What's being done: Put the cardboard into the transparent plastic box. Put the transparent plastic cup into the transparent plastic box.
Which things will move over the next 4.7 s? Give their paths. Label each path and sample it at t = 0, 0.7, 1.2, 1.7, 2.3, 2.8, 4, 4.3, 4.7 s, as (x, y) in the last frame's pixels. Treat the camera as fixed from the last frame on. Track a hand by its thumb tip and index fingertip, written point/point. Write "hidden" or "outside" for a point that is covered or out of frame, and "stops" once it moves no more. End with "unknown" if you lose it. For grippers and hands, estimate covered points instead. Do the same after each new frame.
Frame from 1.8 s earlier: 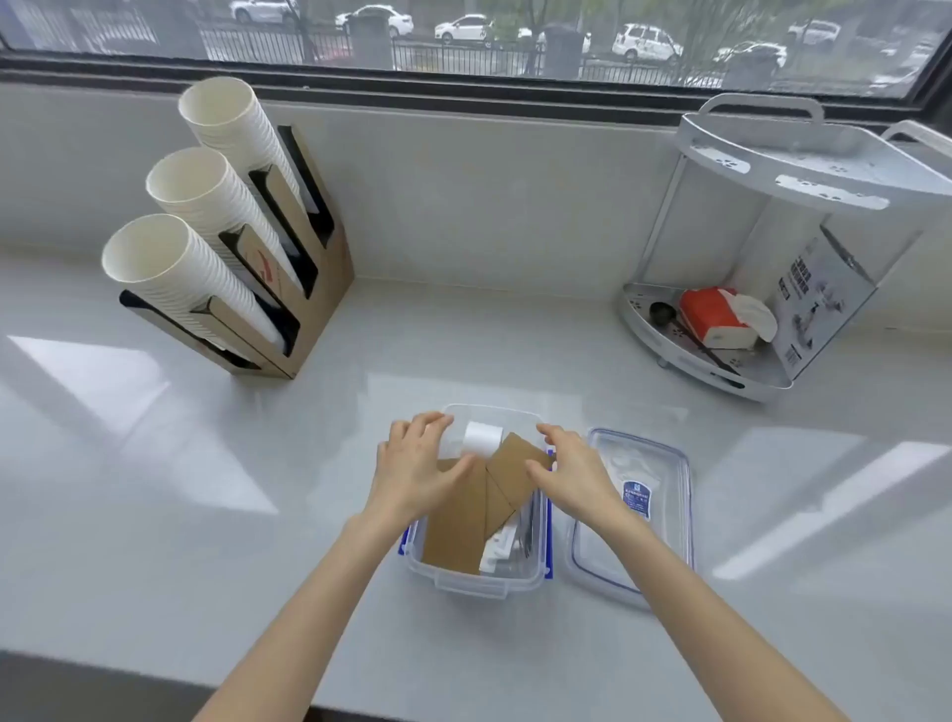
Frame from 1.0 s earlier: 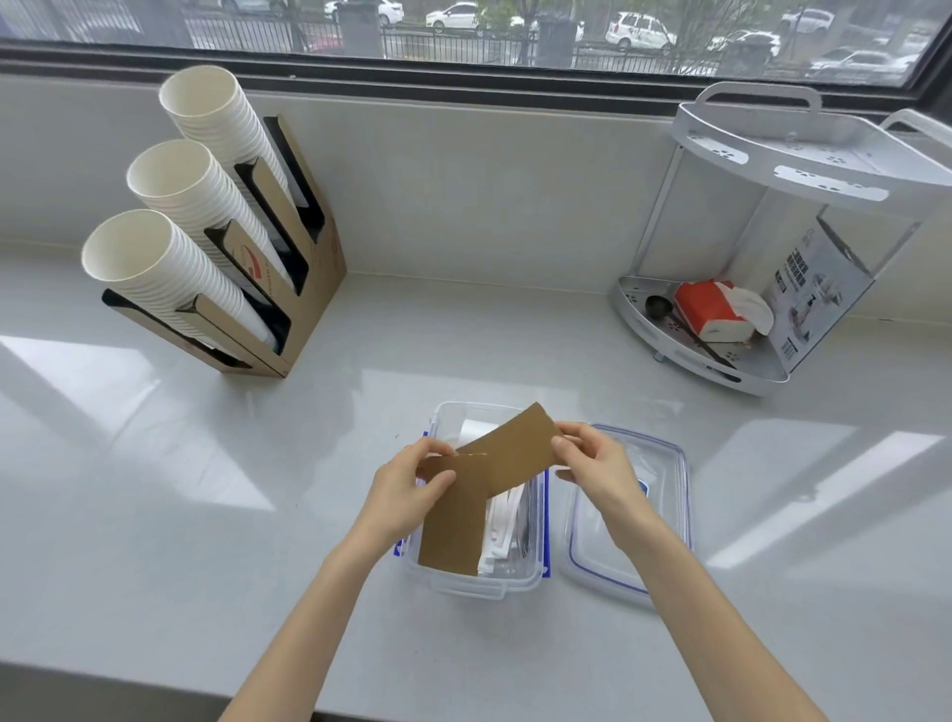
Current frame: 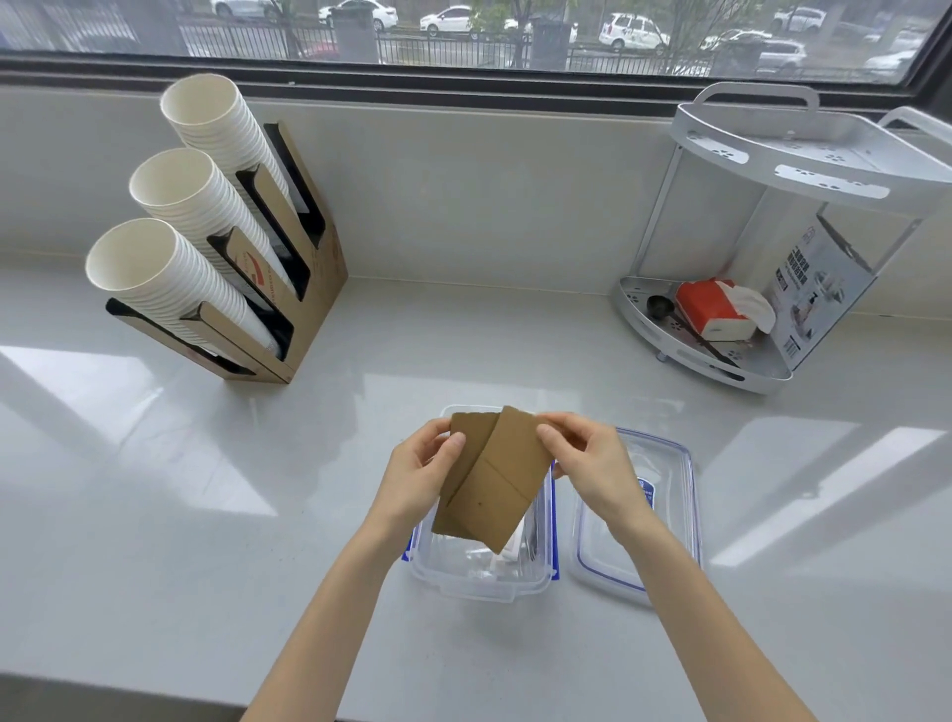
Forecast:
brown cardboard sleeve: (463, 466) (459, 470) (467, 473) (442, 495) (458, 482) (432, 500) (437, 527) stops
brown cardboard sleeve: (500, 479) (474, 470) (471, 471) (445, 495) (461, 479) (435, 497) (439, 527) stops
small transparent plastic cup: hidden hidden hidden hidden hidden hidden (464, 515) (466, 511) (464, 467)
small transparent plastic cup: hidden hidden hidden hidden hidden hidden (477, 551) (479, 547) (494, 510)
left hand: (463, 429)/(478, 420) (464, 433)/(474, 416) (446, 456)/(445, 434) (460, 508)/(456, 480) (473, 504)/(474, 476) (448, 513)/(447, 491) (455, 519)/(459, 463) (458, 508)/(459, 465) (461, 477)/(445, 441)
right hand: (541, 426)/(526, 418) (496, 454)/(489, 452) (494, 449)/(487, 447) (452, 473)/(454, 471) (472, 473)/(478, 467) (444, 486)/(450, 486) (473, 556)/(472, 515) (470, 556)/(470, 520) (481, 517)/(477, 489)

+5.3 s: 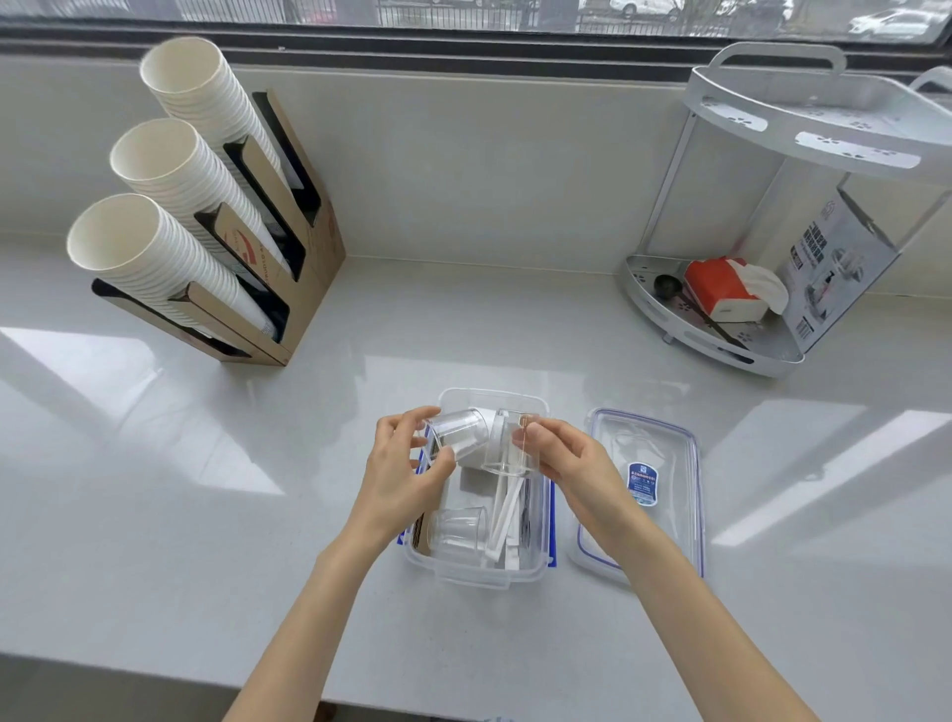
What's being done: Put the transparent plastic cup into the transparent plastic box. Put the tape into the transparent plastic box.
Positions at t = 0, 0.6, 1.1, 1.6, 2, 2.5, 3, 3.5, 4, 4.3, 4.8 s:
small transparent plastic cup: (460, 433) (495, 414) (518, 425) (540, 424) (549, 424) (526, 424) (494, 444) (469, 499) (466, 520) (455, 526) (456, 531)
small transparent plastic cup: (507, 442) (526, 394) (531, 426) (548, 425) (558, 425) (534, 426) (497, 450) (469, 506) (464, 526) (454, 533) (454, 538)
small transparent plastic cup: (460, 529) (460, 529) (460, 529) (476, 517) (478, 445) (512, 418) (492, 436) (471, 493) (467, 514) (457, 521) (457, 525)
left hand: (447, 441)/(443, 402) (489, 429)/(481, 377) (503, 453)/(486, 394) (493, 522)/(496, 467) (496, 457)/(480, 402) (529, 441)/(508, 394) (491, 431)/(484, 398) (483, 452)/(484, 451) (482, 478)/(478, 482) (459, 496)/(468, 488) (484, 442)/(481, 390)
right hand: (528, 426)/(516, 419) (545, 392)/(527, 390) (545, 418)/(529, 426) (568, 420)/(554, 426) (577, 422)/(564, 426) (554, 422)/(532, 428) (513, 439)/(507, 423) (480, 465)/(478, 454) (480, 472)/(475, 477) (475, 480)/(473, 489) (494, 449)/(497, 433)

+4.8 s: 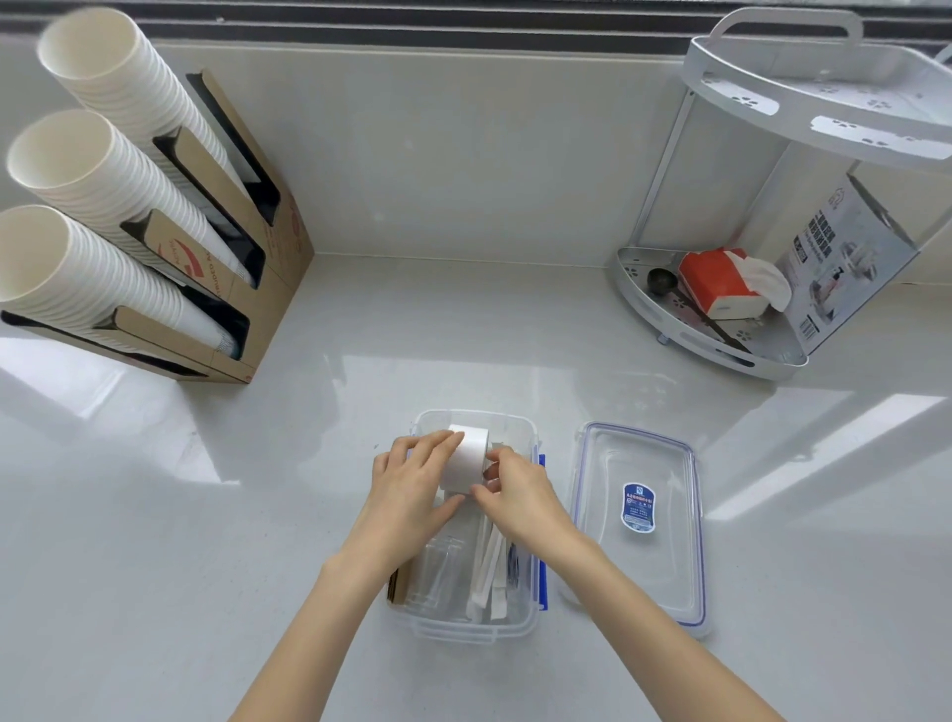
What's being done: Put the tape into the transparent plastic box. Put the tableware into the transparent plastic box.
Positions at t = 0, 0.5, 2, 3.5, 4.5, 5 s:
white tape roll: (466, 457) (444, 451) (456, 466) stops
bunch of wrapped tableware: (494, 558) (494, 558) (499, 529) (511, 535) (504, 549) (501, 550)
left hand: (465, 475)/(461, 415) (447, 466)/(436, 415) (523, 520)/(508, 497) (521, 510)/(513, 515) (503, 529)/(493, 512) (508, 502)/(497, 482)
right hand: (477, 481)/(481, 459) (467, 462)/(463, 439) (540, 479)/(536, 455) (540, 480)/(535, 461) (537, 480)/(532, 465) (552, 478)/(544, 466)

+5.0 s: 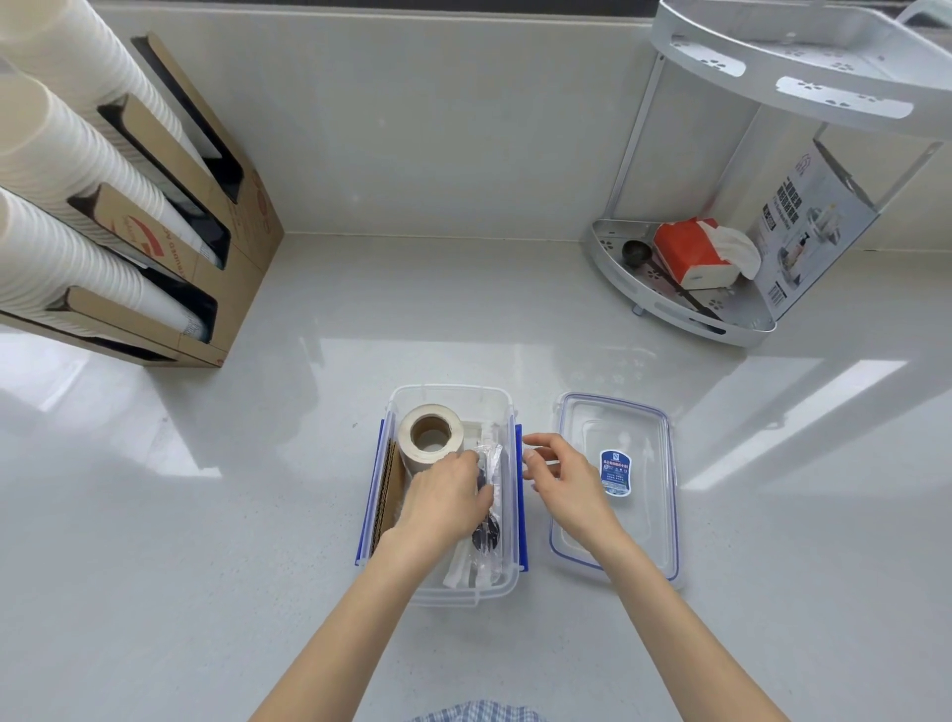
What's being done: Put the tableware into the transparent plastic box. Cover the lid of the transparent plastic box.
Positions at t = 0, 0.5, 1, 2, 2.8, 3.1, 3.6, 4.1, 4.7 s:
clear lid with blue trim and label: (614, 484) (614, 484) (618, 484) (528, 447) (444, 483) (464, 482) stops
left hand: (488, 472)/(477, 454) (560, 447)/(558, 419) (595, 509)/(560, 458) (464, 456)/(453, 409) (380, 504)/(372, 467) (405, 508)/(395, 472) (411, 505)/(397, 468) (411, 506)/(401, 481) (408, 507)/(367, 484)
right hand: (529, 447)/(522, 437) (625, 461)/(616, 440) (664, 502)/(678, 484) (581, 465)/(586, 436) (500, 495)/(510, 455) (523, 492)/(532, 453) (521, 492)/(530, 498) (529, 491)/(536, 472) (526, 490)/(537, 465)

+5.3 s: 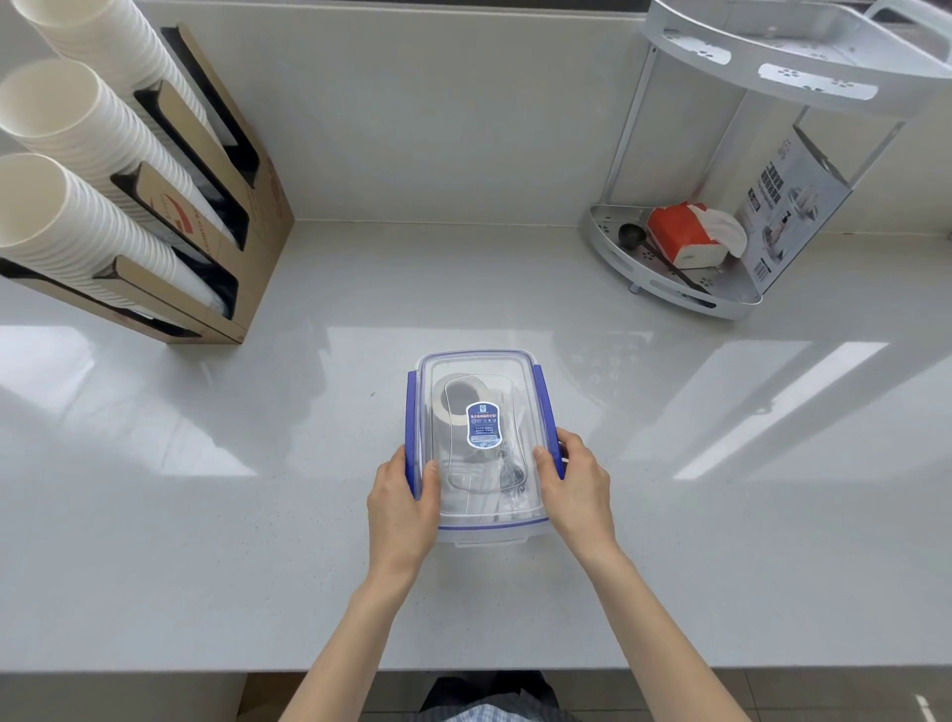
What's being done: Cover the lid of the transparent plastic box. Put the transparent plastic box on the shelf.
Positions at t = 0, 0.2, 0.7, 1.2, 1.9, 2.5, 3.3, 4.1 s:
white tape roll: (461, 399) (461, 399) (463, 401) (493, 376) (627, 95) outside hidden hidden
clear lid with blue trim and label: (483, 436) (485, 436) (485, 435) (509, 397) (634, 143) outside outside outside
transparent plastic box with blue latches: (483, 454) (483, 454) (487, 456) (518, 428) (681, 157) outside outside outside
left hand: (429, 458)/(425, 449) (431, 453)/(427, 435) (436, 453)/(413, 436) (456, 415)/(451, 401) (571, 155)/(540, 158) outside outside outside
right hand: (539, 444)/(548, 425) (539, 444)/(548, 428) (531, 450)/(550, 425) (565, 412)/(570, 382) (726, 144)/(725, 119) outside outside outside

